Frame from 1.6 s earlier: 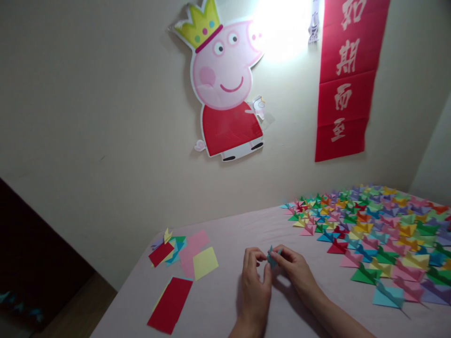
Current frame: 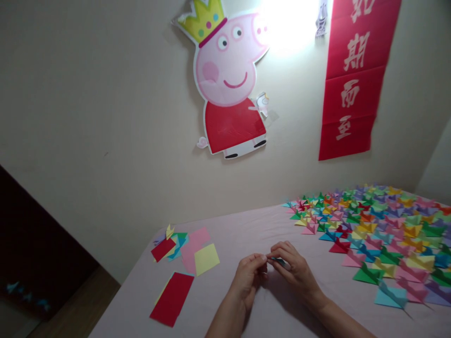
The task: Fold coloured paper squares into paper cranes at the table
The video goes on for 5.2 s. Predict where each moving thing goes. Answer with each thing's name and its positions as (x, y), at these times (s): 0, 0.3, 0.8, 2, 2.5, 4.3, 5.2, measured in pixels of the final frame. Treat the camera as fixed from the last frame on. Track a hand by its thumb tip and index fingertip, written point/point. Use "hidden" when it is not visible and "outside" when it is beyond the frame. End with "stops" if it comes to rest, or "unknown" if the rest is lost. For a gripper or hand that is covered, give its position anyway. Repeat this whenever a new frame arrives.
light blue paper crane: (273, 260) (272, 257) (273, 257) (261, 259) (266, 259) (270, 256) (270, 262)
left hand: (268, 256)/(266, 265) (268, 258)/(266, 260) (266, 258)/(268, 263) (258, 252)/(256, 262) (262, 255)/(260, 266) (271, 261)/(258, 256) (274, 267)/(272, 273)

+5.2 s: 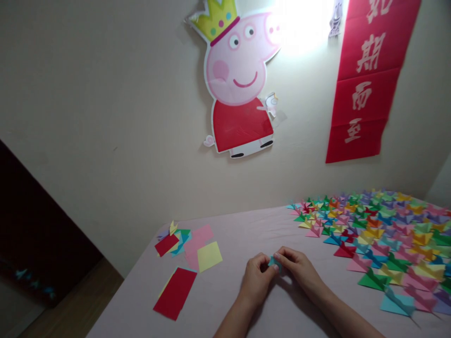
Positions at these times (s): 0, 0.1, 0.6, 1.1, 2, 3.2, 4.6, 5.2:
light blue paper crane: (273, 262) (275, 262) (275, 264) (272, 258) (271, 260) (322, 244) stops
left hand: (278, 267)/(275, 273) (279, 268)/(277, 274) (280, 269)/(276, 277) (278, 267)/(279, 270) (278, 268)/(275, 274) (277, 271)/(279, 270) (201, 266)/(206, 250) (205, 270)/(207, 257)
right hand: (273, 254)/(278, 265) (274, 254)/(279, 264) (275, 254)/(283, 267) (275, 253)/(277, 260) (274, 256)/(277, 263) (328, 238)/(330, 243) (276, 295)/(274, 296) (279, 293)/(277, 298)

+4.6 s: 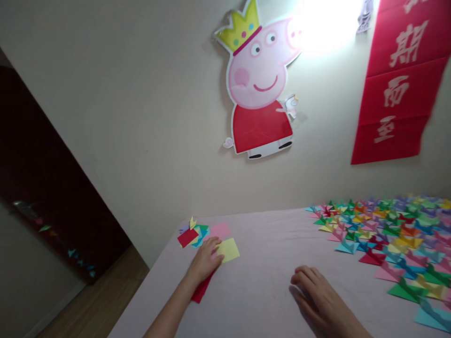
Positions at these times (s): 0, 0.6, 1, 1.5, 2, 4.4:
red paper square: (205, 283) (205, 283) (205, 283) (204, 276) (219, 264) (212, 278)
left hand: (221, 258)/(225, 244) (225, 262)/(226, 251) (206, 257)/(208, 250) (202, 284)/(202, 265) (214, 258)/(214, 260) unknown
right hand: (296, 291)/(293, 292) (299, 290)/(297, 295) (296, 293)/(295, 295) (297, 293)/(296, 296) (304, 287)/(296, 283) (304, 287)/(299, 277)

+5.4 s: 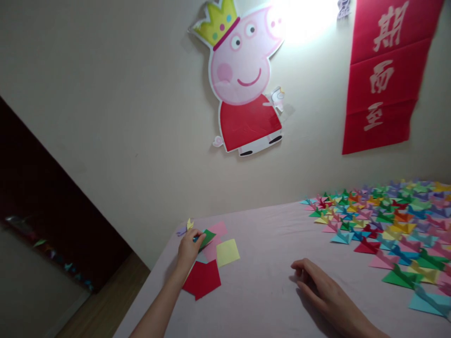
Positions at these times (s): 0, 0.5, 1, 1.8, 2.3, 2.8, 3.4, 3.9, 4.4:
green paper square: (206, 238) (283, 268) (302, 286) (295, 279) (295, 278) (297, 278) (300, 281) (303, 282) (298, 281)
left hand: (204, 234)/(202, 239) (270, 267)/(278, 269) (296, 317)/(299, 297) (300, 317)/(298, 287) (305, 316)/(301, 287) (307, 315)/(300, 293) (303, 313)/(299, 296) (296, 299)/(296, 296) (284, 291)/(287, 282)
right hand: (301, 282)/(293, 271) (306, 277)/(297, 262) (321, 298)/(319, 307) (305, 274)/(305, 277) (306, 272)/(303, 277) (303, 277)/(301, 278) (316, 286)/(306, 278) (333, 285)/(319, 275) (314, 288)/(303, 280)

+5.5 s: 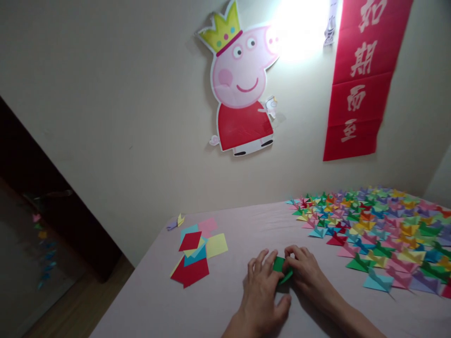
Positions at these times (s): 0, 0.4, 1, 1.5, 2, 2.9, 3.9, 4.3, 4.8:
left hand: (286, 299)/(287, 277) (304, 315)/(287, 266) (287, 310)/(269, 272) (289, 310)/(275, 275) (291, 308)/(279, 274) (291, 303)/(284, 274) (291, 302)/(284, 277) (287, 290)/(283, 280) (271, 276)/(274, 267)
right hand: (295, 274)/(285, 275) (296, 278)/(287, 276) (284, 268)/(289, 277) (282, 262)/(281, 263) (283, 261)/(280, 263) (283, 258)/(280, 263) (299, 273)/(285, 262) (294, 264)/(286, 255) (292, 271)/(283, 263)

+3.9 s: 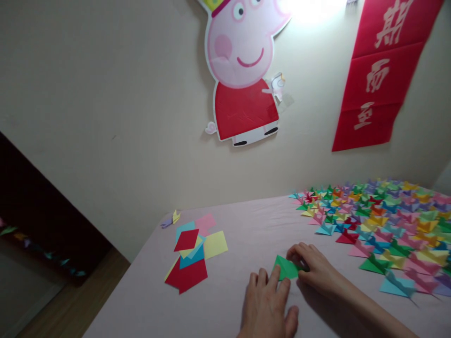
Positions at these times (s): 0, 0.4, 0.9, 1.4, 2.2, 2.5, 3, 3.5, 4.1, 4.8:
left hand: (300, 310)/(291, 281) (296, 297)/(291, 285) (277, 280)/(279, 269) (260, 291)/(274, 266) (297, 308)/(290, 265) (289, 293)/(285, 280) (279, 274)/(271, 256) (288, 297)/(290, 278) (278, 294)/(286, 273) (290, 302)/(285, 273)
right hand: (307, 275)/(291, 263) (302, 266)/(292, 256) (299, 273)/(288, 264) (302, 275)/(287, 262) (296, 270)/(291, 275) (302, 282)/(296, 281) (288, 262)/(289, 262) (288, 259)/(285, 258) (287, 260)/(280, 263) (286, 259)/(280, 263)

